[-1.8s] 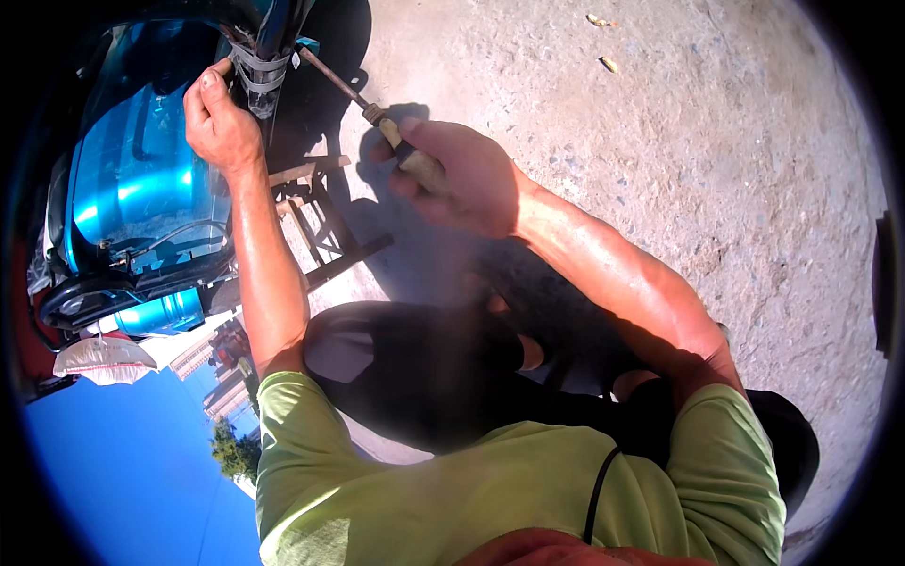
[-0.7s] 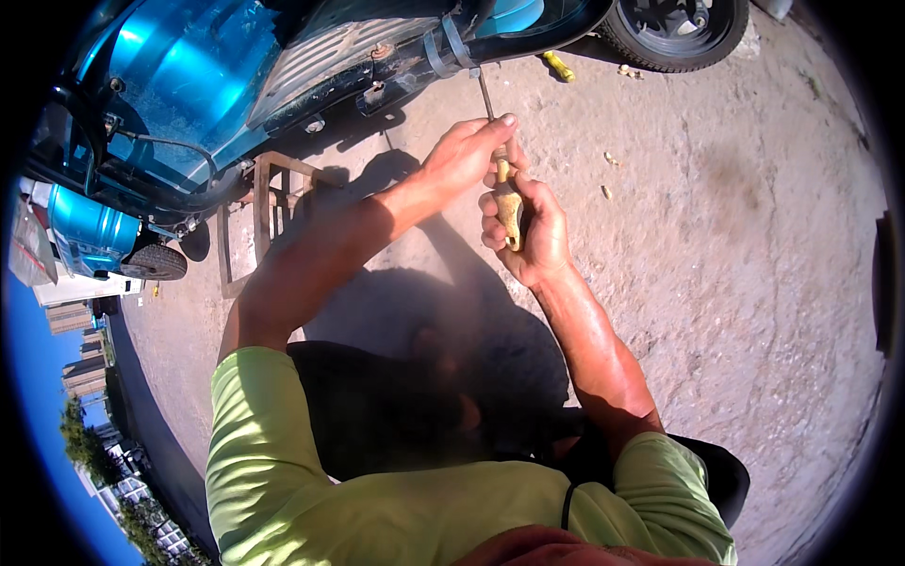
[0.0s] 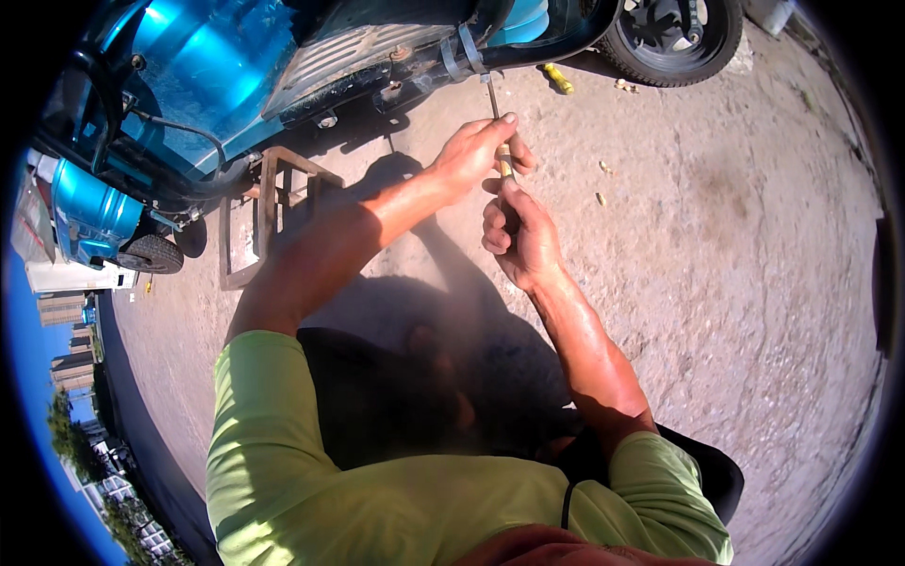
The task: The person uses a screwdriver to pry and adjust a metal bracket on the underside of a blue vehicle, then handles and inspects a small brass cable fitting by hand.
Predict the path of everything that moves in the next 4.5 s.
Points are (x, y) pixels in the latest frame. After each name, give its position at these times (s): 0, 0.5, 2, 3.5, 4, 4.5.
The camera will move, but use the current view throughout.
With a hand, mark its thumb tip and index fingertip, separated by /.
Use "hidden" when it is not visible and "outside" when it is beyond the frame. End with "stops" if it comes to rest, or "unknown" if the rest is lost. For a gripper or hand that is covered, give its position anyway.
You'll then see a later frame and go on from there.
left hand: (513, 118)/(521, 152) (513, 117)/(524, 150) (510, 109)/(524, 146) (360, 77)/(399, 77) (362, 76)/(399, 75) (428, 122)/(465, 130)
right hand: (512, 180)/(485, 191) (499, 187)/(496, 192) (519, 175)/(492, 183) (521, 173)/(503, 187) (512, 175)/(502, 188) (504, 179)/(511, 190)

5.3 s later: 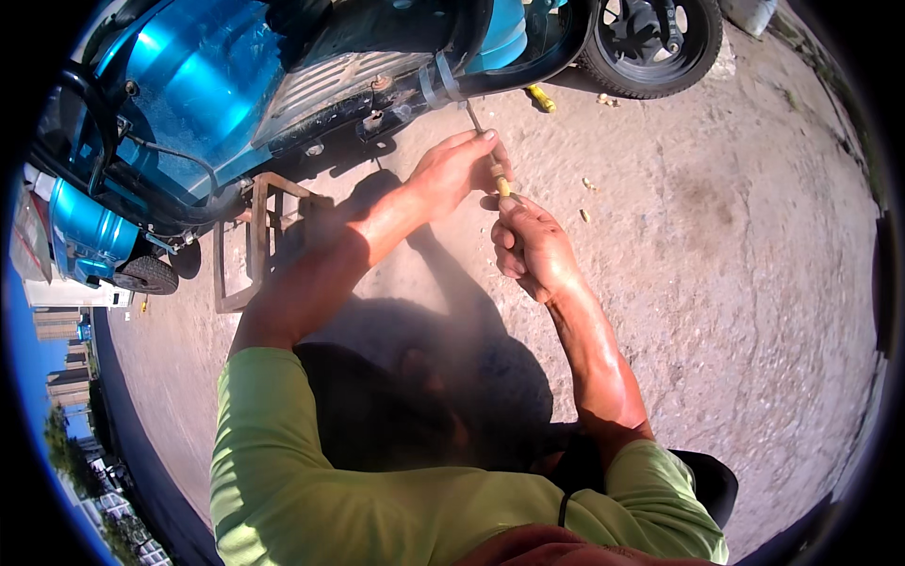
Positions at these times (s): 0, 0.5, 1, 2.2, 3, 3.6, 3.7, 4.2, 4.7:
yellow and black handled screwdriver: (498, 171) (512, 169) (515, 170) (506, 175) (513, 156) (499, 163) (493, 185) (488, 186) (483, 191)
left hand: (490, 135)/(504, 155) (386, 133)/(391, 110) (374, 118)/(374, 98) (354, 99)/(371, 82) (343, 139)/(344, 145) (331, 39)/(339, 55) (330, 34)/(335, 51) (330, 35)/(335, 47) (337, 35)/(343, 50)
right hand: (506, 200)/(486, 203) (520, 199)/(506, 202) (523, 199)/(509, 204) (516, 215)/(506, 197) (521, 191)/(492, 192) (510, 198)/(485, 205) (509, 199)/(479, 202) (509, 206)/(471, 205) (499, 207)/(478, 210)

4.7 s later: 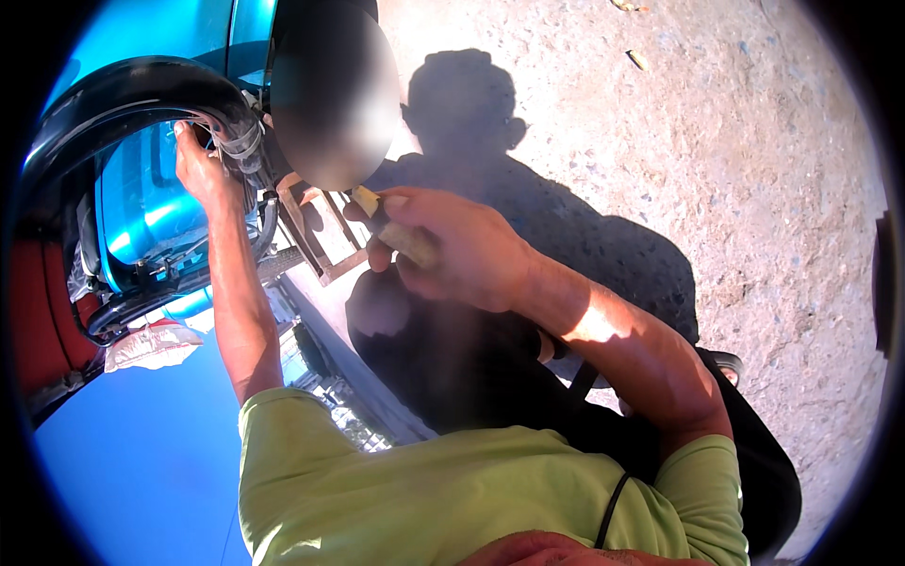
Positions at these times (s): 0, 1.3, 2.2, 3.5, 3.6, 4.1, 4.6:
yellow and black handled screwdriver: (361, 197) (354, 177) (359, 170) stops
right hand: (396, 198)/(372, 220) (400, 187)/(353, 217) (404, 179)/(364, 209) stops

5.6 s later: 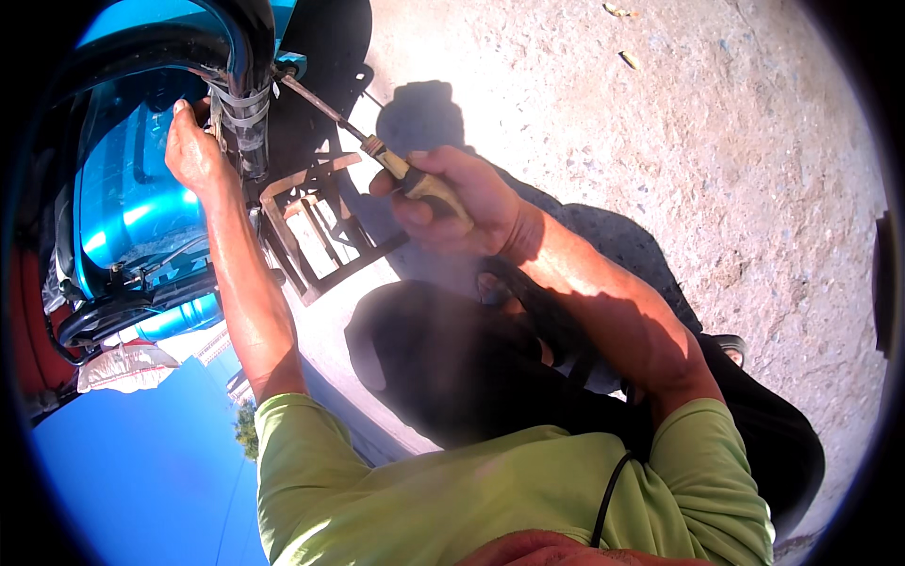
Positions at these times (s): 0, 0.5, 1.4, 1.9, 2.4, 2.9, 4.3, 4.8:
yellow and black handled screwdriver: (372, 146) (373, 143) (371, 146) (371, 142) (374, 136) (386, 126) (384, 129) (379, 130)
left hand: (178, 105)/(204, 97) (184, 104)/(201, 99) (180, 106)/(204, 98) (180, 105)/(205, 99) (174, 115)/(197, 107) (385, 104)/(416, 114) (362, 94)/(401, 114) (355, 94)/(394, 122)
right hand: (415, 152)/(377, 191) (417, 149)/(378, 187) (406, 165)/(378, 187) (397, 157)/(373, 183) (389, 168)/(395, 150) (406, 139)/(412, 149) (403, 171)/(407, 167) (401, 177)/(403, 156)

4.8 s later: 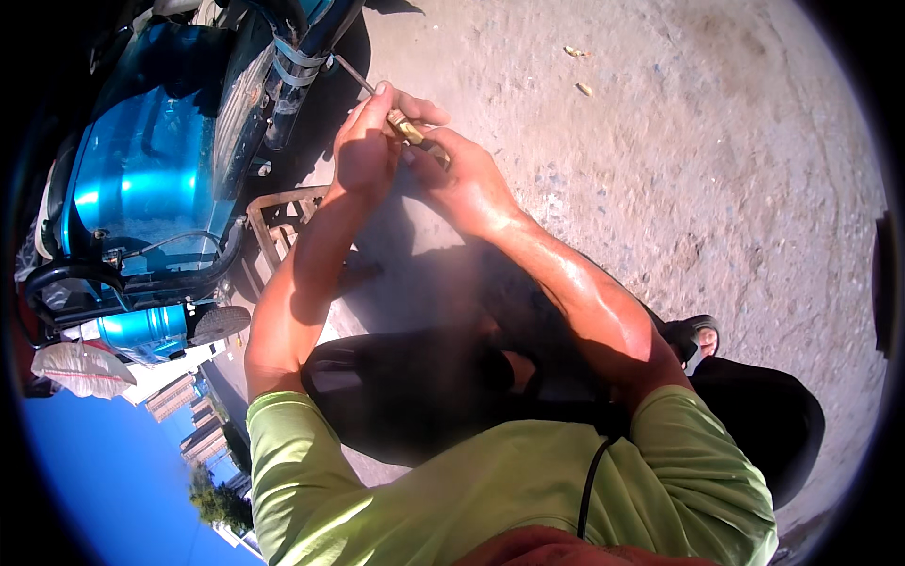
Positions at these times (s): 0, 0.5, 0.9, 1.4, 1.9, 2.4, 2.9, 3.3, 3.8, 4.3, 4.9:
left hand: (382, 87)/(409, 112) (379, 86)/(409, 110) (381, 75)/(418, 94) (378, 75)/(419, 93) (378, 73)/(406, 100) (368, 76)/(400, 101) (372, 79)/(404, 106) (370, 80)/(400, 107) (370, 79)/(402, 103) (370, 75)/(405, 100) (366, 72)/(398, 99)
right hand: (411, 154)/(409, 146) (422, 139)/(408, 143) (446, 117)/(425, 124) (429, 140)/(427, 123) (424, 136)/(405, 156) (412, 140)/(399, 160) (415, 142)/(398, 162) (406, 144)/(394, 165) (409, 145)/(401, 151) (413, 160)/(427, 141) (422, 134)/(409, 156)

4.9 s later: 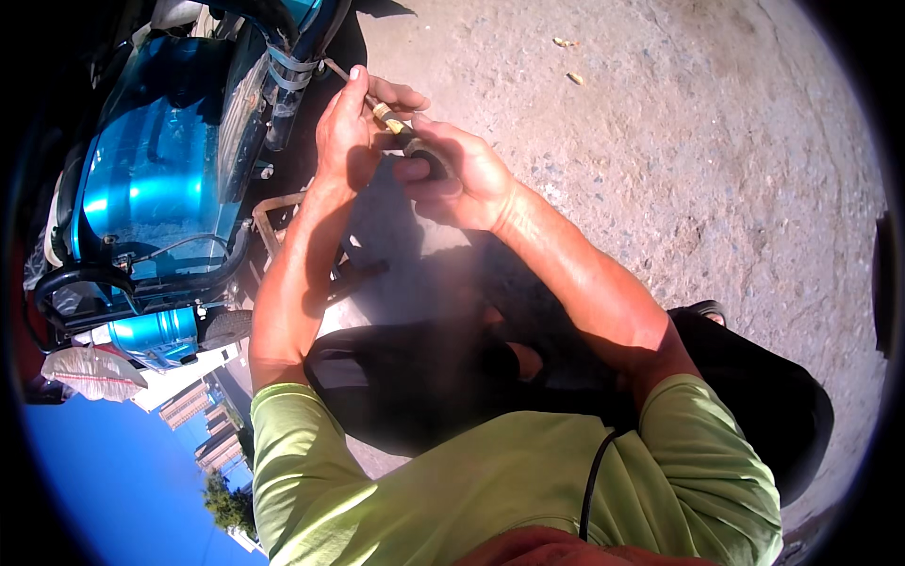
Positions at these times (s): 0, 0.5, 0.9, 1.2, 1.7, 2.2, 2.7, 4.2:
right hand: (410, 129)/(399, 151) (408, 137)/(397, 153) (402, 149)/(409, 151) (418, 123)/(396, 143) (405, 137)/(413, 152) (405, 138)/(402, 160) (398, 142)/(404, 169) (393, 148)/(389, 155)

